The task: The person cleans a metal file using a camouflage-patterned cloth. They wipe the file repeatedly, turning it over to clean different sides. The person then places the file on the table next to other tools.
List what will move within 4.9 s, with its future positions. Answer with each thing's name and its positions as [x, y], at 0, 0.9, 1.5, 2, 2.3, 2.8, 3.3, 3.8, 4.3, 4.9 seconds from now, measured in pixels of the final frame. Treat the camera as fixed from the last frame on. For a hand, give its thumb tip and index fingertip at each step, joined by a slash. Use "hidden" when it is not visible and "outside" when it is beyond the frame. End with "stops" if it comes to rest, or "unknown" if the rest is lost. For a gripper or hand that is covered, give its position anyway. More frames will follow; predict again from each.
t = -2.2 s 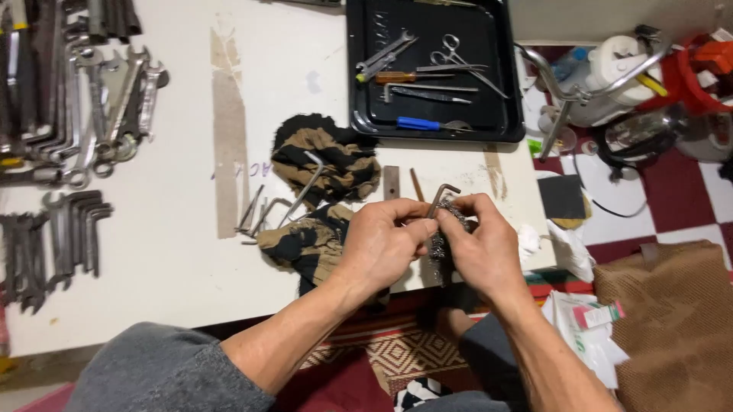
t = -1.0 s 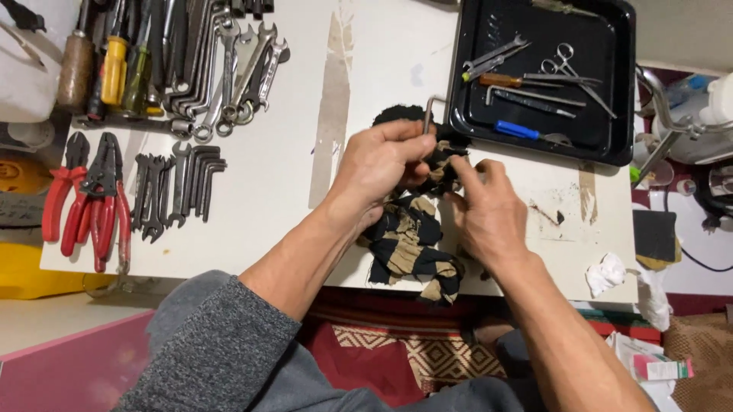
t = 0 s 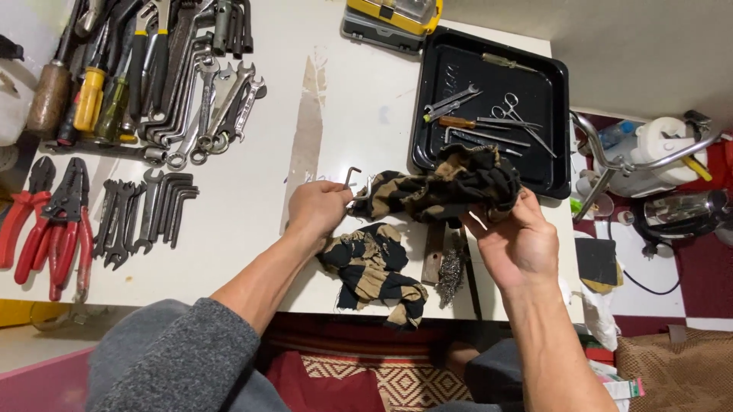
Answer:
dark L-shaped hex key: [347, 181] [404, 194] hidden hidden hidden [432, 209] [440, 216] [440, 197] [447, 215] [457, 213]
camouflage cloth: [447, 189] [432, 194] [409, 210] [426, 200] [432, 226] [437, 229] [446, 233] [454, 217] [444, 215] [458, 212]
left hand: [350, 195]/[343, 190] [394, 209]/[403, 209] [396, 189]/[394, 179] [414, 207]/[415, 199] [426, 216]/[431, 213] [425, 215]/[431, 213] [433, 222]/[441, 228] [428, 209]/[431, 200] [441, 226]/[440, 218] [448, 224]/[453, 221]
right hand: [515, 187]/[512, 189] [464, 203]/[469, 193] [434, 221]/[440, 205] [456, 196]/[455, 183] [447, 196]/[444, 190] [457, 200]/[452, 187] [464, 209]/[462, 195] [502, 192]/[498, 185] [477, 189]/[476, 176] [501, 196]/[499, 188]

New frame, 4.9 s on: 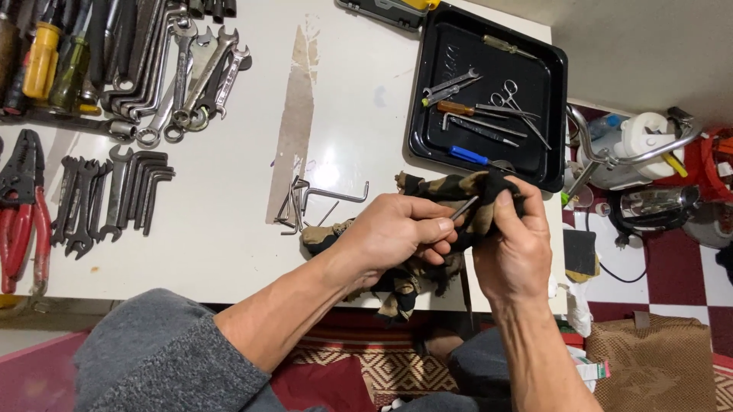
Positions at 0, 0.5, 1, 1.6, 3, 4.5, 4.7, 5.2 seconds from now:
dark L-shaped hex key: [460, 211] [464, 226] [462, 216] [456, 218] hidden [451, 209] stops
camouflage cloth: [464, 212] [462, 209] [465, 207] [464, 217] [461, 223] [459, 238] [465, 231] [462, 240]
left hand: [452, 223]/[455, 218] [454, 243]/[452, 227] [457, 234]/[454, 217] [457, 232]/[453, 214] [457, 228]/[454, 220] [440, 225]/[440, 210] stops
right hand: [506, 194]/[504, 186] [494, 186]/[499, 173] [495, 185]/[500, 170] [473, 198]/[485, 184] [470, 199]/[473, 200] [467, 198]/[461, 207] [489, 192]/[471, 198] [476, 193]/[467, 215]

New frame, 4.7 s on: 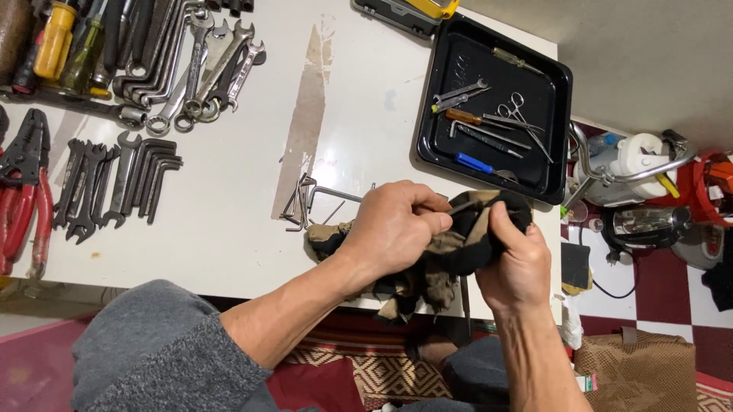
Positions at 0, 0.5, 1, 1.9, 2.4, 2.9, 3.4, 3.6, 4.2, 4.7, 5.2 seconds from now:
dark L-shaped hex key: [458, 208] [461, 211] [476, 219] hidden hidden hidden hidden hidden [460, 214] [456, 215] [451, 216]
camouflage cloth: [472, 235] [469, 244] [476, 237] [465, 228] [476, 215] [470, 221] [469, 226] [465, 239] [440, 262] [439, 267] [434, 267]
left hand: [448, 221]/[447, 208] [449, 223]/[449, 211] [472, 235]/[471, 226] [458, 221]/[459, 217] [478, 220]/[448, 200] [450, 218]/[456, 224] [461, 220]/[453, 225] [472, 213]/[462, 196] [459, 210]/[457, 194] [462, 215]/[427, 223] [470, 230]/[441, 220]
right hand: [498, 198]/[480, 203] [485, 198]/[476, 219] [506, 204]/[497, 226] [472, 209]/[469, 210] [495, 199]/[491, 193] [477, 209]/[482, 206] [481, 213]/[483, 206] [468, 216]/[471, 208] [432, 243]/[444, 220] [433, 243]/[454, 213] [445, 241]/[461, 210]

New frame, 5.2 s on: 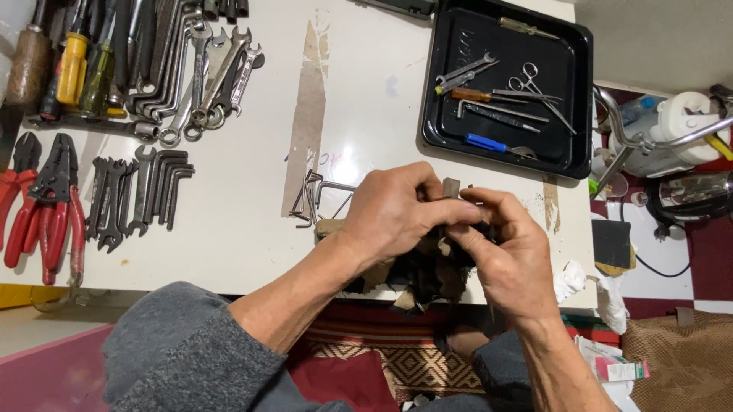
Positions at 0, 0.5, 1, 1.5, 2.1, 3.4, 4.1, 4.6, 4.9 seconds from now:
camouflage cloth: [441, 254] [456, 238] [453, 239] [454, 247] [450, 247] [463, 238] [467, 248] [457, 225] [475, 220]
left hand: [471, 213]/[443, 205] [449, 208]/[450, 195] [447, 204]/[446, 192] [440, 192]/[449, 184] [444, 205]/[447, 200] [441, 205]/[443, 196] [445, 205]/[452, 212] [453, 210]/[450, 208] [457, 215]/[456, 216]
right hand: [450, 226]/[465, 194] [480, 211]/[497, 215] [474, 209]/[466, 191] [483, 222]/[470, 218] [474, 227]/[467, 204] [496, 195]/[485, 199] [483, 215]/[480, 212] [480, 204]/[480, 181] [496, 190]/[501, 168]

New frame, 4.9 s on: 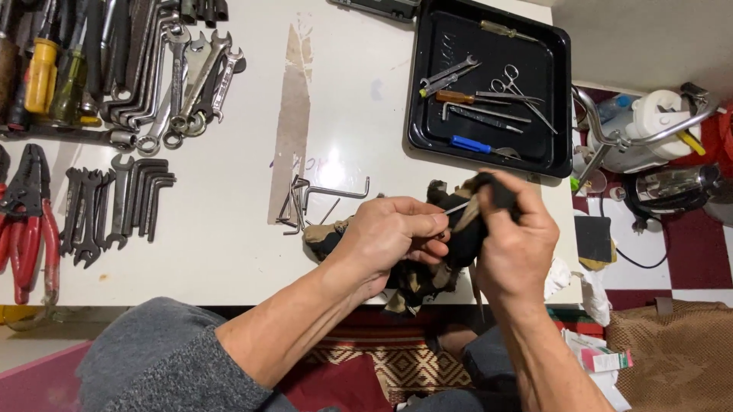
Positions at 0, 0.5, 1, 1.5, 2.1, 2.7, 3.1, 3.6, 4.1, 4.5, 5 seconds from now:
dark L-shaped hex key: [455, 209] [458, 219] [444, 197] [443, 192] [457, 217] [458, 215] [453, 207] [449, 204] [445, 215] [457, 209] [450, 206]
camouflage cloth: [464, 223] [466, 226] [472, 233] [471, 211] [464, 240] [460, 241] [452, 228] [450, 235] [438, 241] [449, 242] [449, 233]
left hand: [446, 218]/[445, 219] [446, 222]/[451, 221] [466, 211]/[467, 205] [445, 202]/[455, 212] [444, 228]/[451, 231] [439, 221]/[442, 235] [444, 219]/[454, 234] [433, 216]/[439, 225] [433, 210]/[443, 224] [439, 218]/[447, 223] [438, 215]/[441, 228]
right hand: [483, 192]/[488, 171] [486, 199]/[484, 179] [483, 199]/[486, 188] [501, 197]/[515, 187] [490, 202]/[486, 195] [485, 194]/[479, 198] [473, 210]/[480, 187] [479, 192]/[470, 195] [462, 211]/[457, 194] [498, 196]/[492, 189] [474, 200]/[473, 192]

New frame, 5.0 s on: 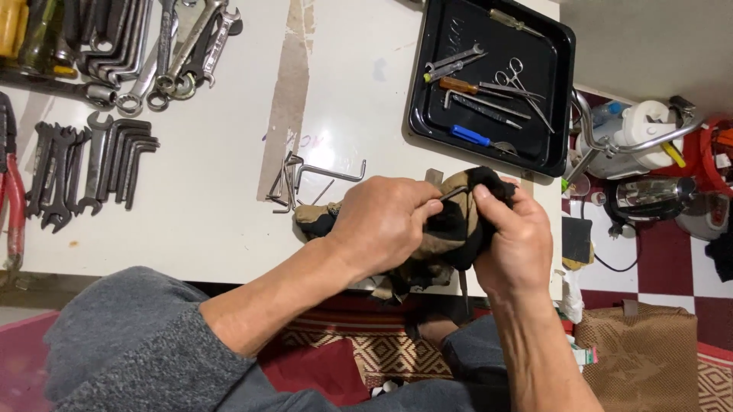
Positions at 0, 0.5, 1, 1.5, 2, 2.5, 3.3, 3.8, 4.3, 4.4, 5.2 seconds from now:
dark L-shaped hex key: [452, 195] [455, 195] [458, 195] [458, 197] [456, 201] [422, 142] [377, 137] [400, 181] [413, 190] [412, 179] [413, 177]
camouflage cloth: [460, 220] [452, 206] [460, 198] [462, 208] [465, 213] [467, 179] [385, 141] stops
camouflage cloth: [321, 221] [321, 221] [321, 221] [321, 221] [321, 221] [321, 221] [377, 242] [379, 221] [416, 242] [415, 222] [423, 209]
left hand: [440, 203]/[440, 216] [444, 210]/[450, 229] [453, 204]/[460, 221] [451, 206]/[461, 224] [452, 212]/[461, 227] [424, 158]/[437, 160] [375, 151]/[380, 151] [396, 194]/[403, 195] [403, 195]/[404, 200] [400, 188]/[405, 203] [404, 190]/[409, 195]
right hand: [476, 191]/[475, 182] [472, 195]/[480, 172] [487, 177]/[485, 166] [471, 194]/[479, 175] [471, 195]/[479, 190] [499, 184]/[519, 153] [436, 205]/[427, 202] [419, 187]/[419, 162] [447, 180]/[434, 176] [455, 174]/[444, 167] [482, 170]/[477, 148]

